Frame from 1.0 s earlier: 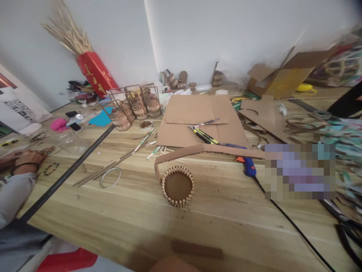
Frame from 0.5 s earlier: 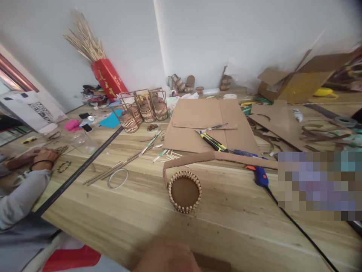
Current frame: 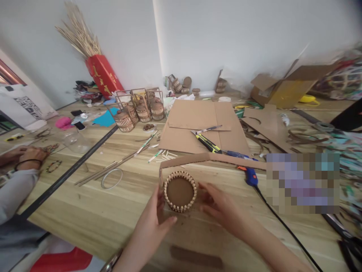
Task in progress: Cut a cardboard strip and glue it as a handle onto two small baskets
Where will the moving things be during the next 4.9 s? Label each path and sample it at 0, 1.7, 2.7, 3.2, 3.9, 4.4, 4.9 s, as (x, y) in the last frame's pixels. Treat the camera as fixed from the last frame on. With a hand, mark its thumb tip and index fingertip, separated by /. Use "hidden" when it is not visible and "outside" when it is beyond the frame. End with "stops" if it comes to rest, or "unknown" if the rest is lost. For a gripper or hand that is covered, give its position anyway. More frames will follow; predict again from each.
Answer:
long bent cardboard strip: (210, 157) (228, 180) (229, 163) (228, 165) (207, 163) (211, 159) (217, 158)
short cardboard strip: (196, 257) (196, 257) (200, 193) (200, 193) (200, 194) hidden hidden
left hand: (172, 216)/(160, 184) (196, 200)/(194, 202) (196, 203)/(193, 199) (199, 202)/(194, 203) (199, 201)/(193, 203) (199, 203)/(195, 203) (206, 200)/(204, 196)
right hand: (204, 206)/(194, 188) (237, 206)/(228, 193) (199, 197)/(199, 202) (236, 216)/(225, 220) (203, 201)/(202, 208) (201, 192)/(201, 191) (205, 190)/(206, 187)

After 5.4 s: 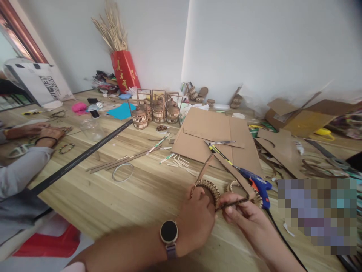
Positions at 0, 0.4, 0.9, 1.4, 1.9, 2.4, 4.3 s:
long bent cardboard strip: (236, 174) (234, 175) (232, 176) (230, 174) (230, 176) (227, 173) (234, 173)
left hand: (216, 213)/(213, 210) (218, 211)/(215, 203) (233, 210)/(229, 205) (245, 199)/(236, 204) (245, 198)/(236, 208) (240, 198)/(237, 205) (207, 161)/(209, 159)
right hand: (224, 205)/(219, 202) (223, 205)/(218, 204) (223, 206)/(222, 205) (222, 208)/(227, 213) (218, 208)/(219, 210) (229, 218)/(223, 211) (220, 162)/(212, 159)

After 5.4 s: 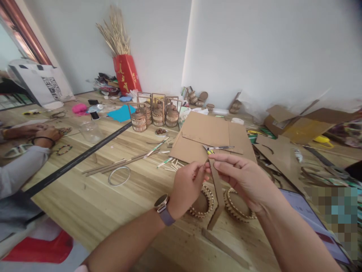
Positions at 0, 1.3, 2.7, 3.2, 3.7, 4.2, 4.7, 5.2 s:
long bent cardboard strip: (217, 185) (238, 191) (235, 195) (236, 196) (238, 200) (238, 200) (238, 200) (234, 202)
small round cardboard and stick basket: (200, 201) (200, 201) (200, 201) (200, 201) (208, 209) stops
short cardboard strip: (225, 249) (225, 249) (225, 249) (225, 249) (238, 247) (216, 230) (224, 221) hidden
left hand: (207, 165)/(209, 174) (211, 168)/(217, 171) (206, 181)/(201, 187) (202, 180)/(202, 177) (204, 234)/(205, 223) (209, 233)/(204, 228) (209, 231)/(204, 229) (209, 230)/(201, 230)
right hand: (211, 163)/(209, 158) (213, 159)/(217, 152) (239, 210)/(234, 206) (248, 216)/(239, 212) (236, 243)/(232, 253) (213, 229)/(208, 232) (224, 226)/(216, 221) outside

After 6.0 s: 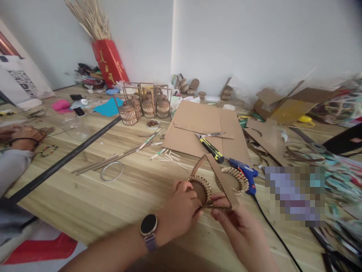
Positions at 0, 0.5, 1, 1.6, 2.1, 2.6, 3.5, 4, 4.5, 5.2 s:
long bent cardboard strip: (222, 178) (221, 166) (225, 171) (224, 170) (226, 169) (227, 169) (227, 171) (229, 169) (227, 170) (224, 169)
left hand: (202, 213)/(198, 212) (207, 204)/(205, 205) (210, 205)/(207, 206) (211, 207)/(207, 205) (212, 206)/(208, 203) (214, 207)/(210, 203) (206, 209)/(205, 211) (207, 211)/(204, 209) (220, 213)/(209, 205) (205, 220)/(199, 215)
right hand: (213, 208)/(211, 209) (220, 194)/(221, 197) (223, 200)/(225, 201) (222, 201)/(229, 201) (222, 200)/(229, 199) (225, 198)/(231, 199) (226, 198)/(233, 198) (226, 197)/(233, 198) (222, 198)/(232, 197) (230, 204)/(234, 203)

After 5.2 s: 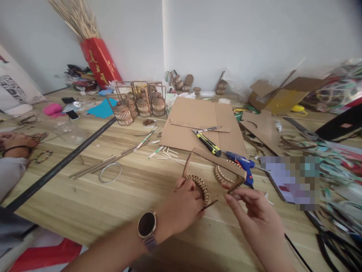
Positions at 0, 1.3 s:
small round cardboard and stick basket: (196, 190) (192, 183)
short cardboard strip: (210, 205) (203, 197)
left hand: (205, 213)/(199, 209) (191, 201)/(189, 196)
right hand: (228, 195)/(231, 194) (207, 193)/(204, 196)

